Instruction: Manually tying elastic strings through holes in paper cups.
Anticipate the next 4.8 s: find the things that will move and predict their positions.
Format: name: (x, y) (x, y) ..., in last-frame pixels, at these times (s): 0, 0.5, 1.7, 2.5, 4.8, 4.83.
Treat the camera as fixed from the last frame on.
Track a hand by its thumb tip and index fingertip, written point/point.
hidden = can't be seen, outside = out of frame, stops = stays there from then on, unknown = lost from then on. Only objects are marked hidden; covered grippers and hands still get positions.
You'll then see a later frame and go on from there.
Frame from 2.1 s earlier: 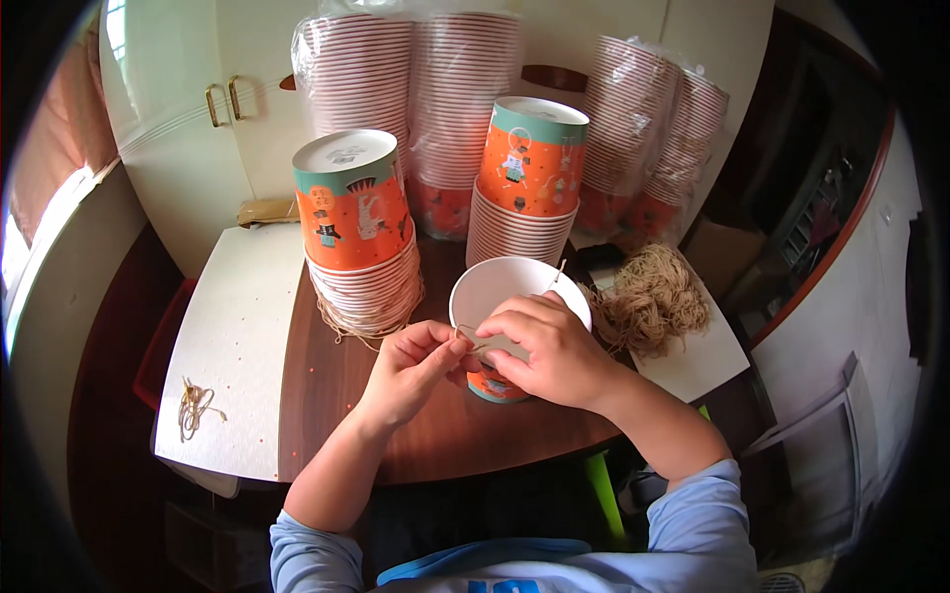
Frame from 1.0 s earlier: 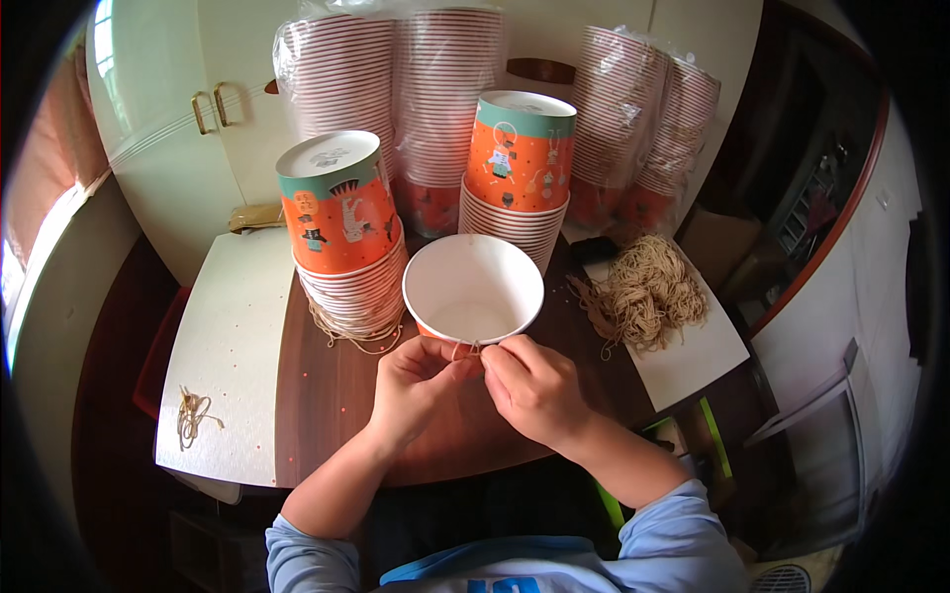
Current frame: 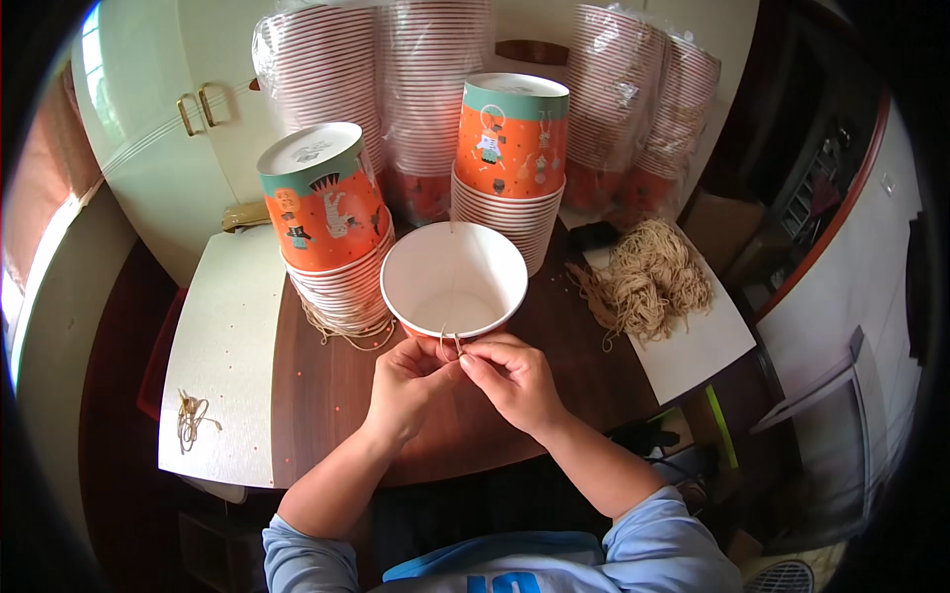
orange and teal paper cup: (453, 291) (440, 289) (438, 294) (446, 293) (283, 103) (290, 110)
left hand: (458, 361)/(451, 354) (451, 358)/(447, 351) (456, 370)/(453, 367) (454, 364)/(454, 364) (255, 194)/(219, 145) (260, 188)/(226, 142)
right hand: (468, 361)/(462, 352) (472, 347)/(462, 352) (474, 345)/(463, 346) (496, 336)/(500, 327) (377, 126)/(362, 82) (368, 124)/(359, 87)

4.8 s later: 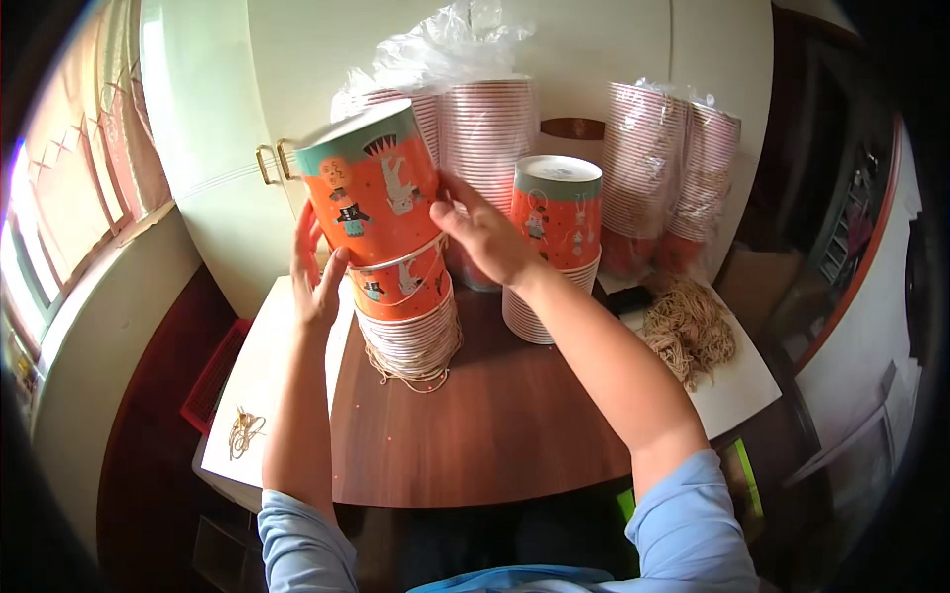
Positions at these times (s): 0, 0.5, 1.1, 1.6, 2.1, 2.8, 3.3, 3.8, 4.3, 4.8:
orange and teal paper cup: (371, 187) (388, 256) stops
orange and teal paper cup: (558, 211) (558, 211) (546, 210) (564, 67) (515, 351) (505, 372) stops
tan elastic string: hidden hidden hidden hidden hidden hidden hidden (652, 258) (658, 244) (726, 189)
left hand: (344, 247)/(311, 202) (384, 317)/(342, 297) (511, 393)/(511, 370) (509, 385)/(506, 364) (455, 345)/(458, 321) (434, 335)/(447, 326) (431, 332)/(448, 332) (433, 334)/(449, 334) (437, 334)/(451, 332) (428, 335)/(440, 333)
right hand: (435, 208)/(425, 171) (429, 296)/(440, 268) (555, 197)/(567, 173) (639, 84)/(652, 76) (579, 372)/(566, 377) (631, 322)/(631, 320) (631, 304)/(634, 302) (639, 191)/(640, 195) (645, 115)/(644, 114) (645, 16)/(639, 13)

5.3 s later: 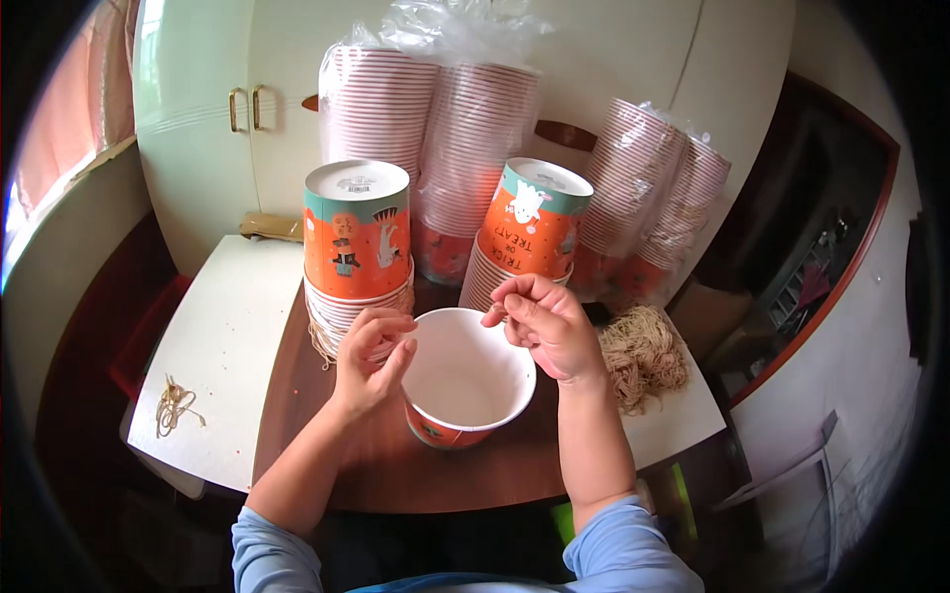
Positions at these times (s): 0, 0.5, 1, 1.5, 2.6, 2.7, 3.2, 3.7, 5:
tan elastic string: (499, 310) (522, 316) (521, 339) (503, 325) (465, 297) (464, 297) (465, 298) (461, 301) (402, 363)
left hand: (410, 342)/(409, 327) (480, 312)/(471, 290) (498, 356)/(519, 323) (476, 332)/(483, 316) (446, 288)/(454, 297) (454, 292)/(459, 299) (460, 310)/(458, 300) (455, 311)/(454, 307) (380, 362)/(387, 349)
right hand: (510, 299)/(497, 296) (569, 266)/(497, 246) (557, 264)/(466, 248) (557, 262)/(494, 256) (482, 303)/(481, 289) (479, 304)/(479, 289) (478, 308)/(477, 291) (472, 311)/(470, 295) (416, 361)/(414, 361)

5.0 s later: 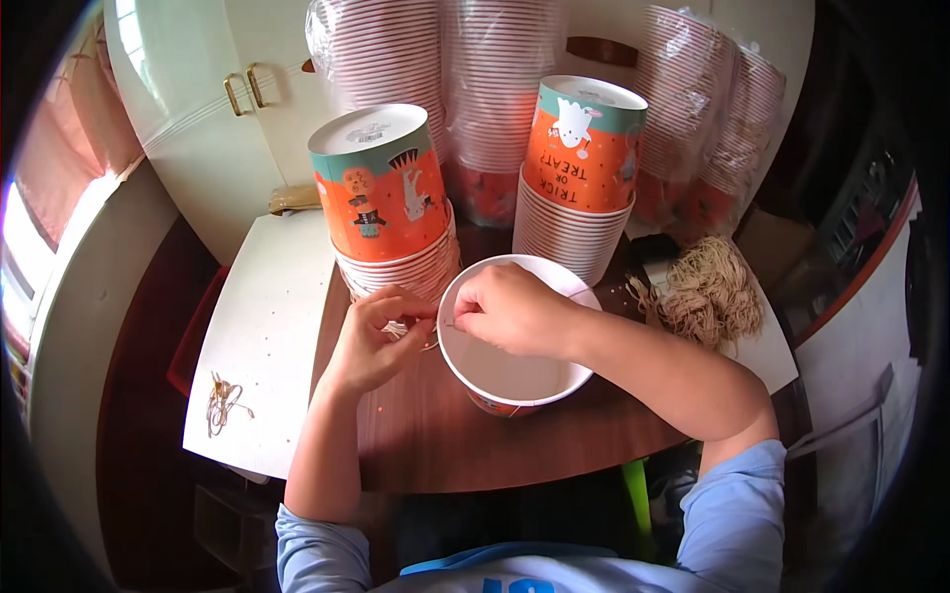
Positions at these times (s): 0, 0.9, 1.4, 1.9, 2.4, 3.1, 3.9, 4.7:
orange and teal paper cup: (517, 339) (516, 340) (517, 343) (498, 297) (512, 292) (505, 286) stops
tan elastic string: (450, 325) (444, 318) (440, 327) (516, 335) (499, 347) stops
left hand: (425, 327)/(432, 311) (428, 336)/(435, 315) (429, 333)/(432, 329) (450, 341)/(460, 346) (471, 360)/(479, 360) (489, 382)/(493, 355) (490, 367)/(498, 345) (500, 365)/(503, 361)
right hand: (465, 322)/(464, 320) (459, 314)/(453, 314) (466, 326)/(468, 305) (538, 382)/(540, 375) (484, 454)/(485, 445) (500, 372)/(500, 367) (499, 378)/(499, 371) (515, 356)/(511, 345)

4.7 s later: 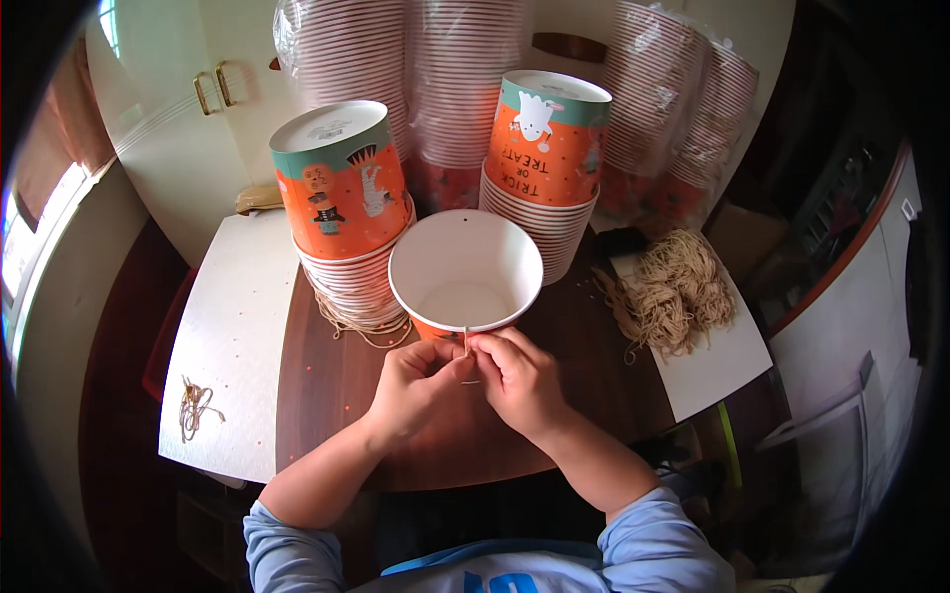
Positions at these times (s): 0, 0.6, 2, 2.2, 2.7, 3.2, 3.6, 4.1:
tan elastic string: (468, 347) (461, 349) (463, 344) (463, 344) (448, 335) (439, 348) (467, 346) (465, 342)
left hand: (464, 360)/(468, 356) (466, 361)/(468, 363) (467, 357)/(466, 357) (465, 358)/(461, 358) (452, 357)/(449, 347) (445, 355)/(443, 344) (462, 356)/(459, 355) (460, 356)/(461, 356)
right hand: (480, 352)/(475, 340) (474, 354)/(464, 349) (475, 350)/(471, 343) (473, 352)/(473, 348) (477, 342)/(472, 329) (458, 340)/(452, 337) (491, 348)/(486, 345) (472, 359)/(469, 344)

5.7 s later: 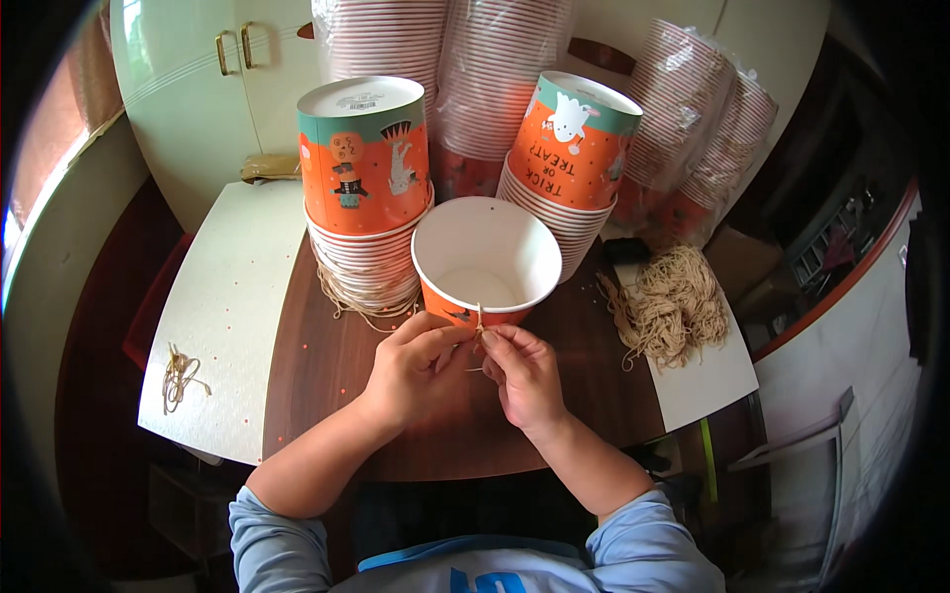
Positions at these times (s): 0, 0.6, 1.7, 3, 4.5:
tan elastic string: (479, 328) (477, 329) (482, 330) (478, 329) (484, 359)
left hand: (461, 347)/(467, 333) (465, 350)/(463, 340) (462, 342)/(461, 336) (460, 352)/(462, 354) (425, 378)/(434, 382)
right hand: (489, 333)/(477, 333) (490, 330)/(473, 335) (489, 329)/(481, 329) (505, 343)/(517, 325) (561, 369)/(569, 310)

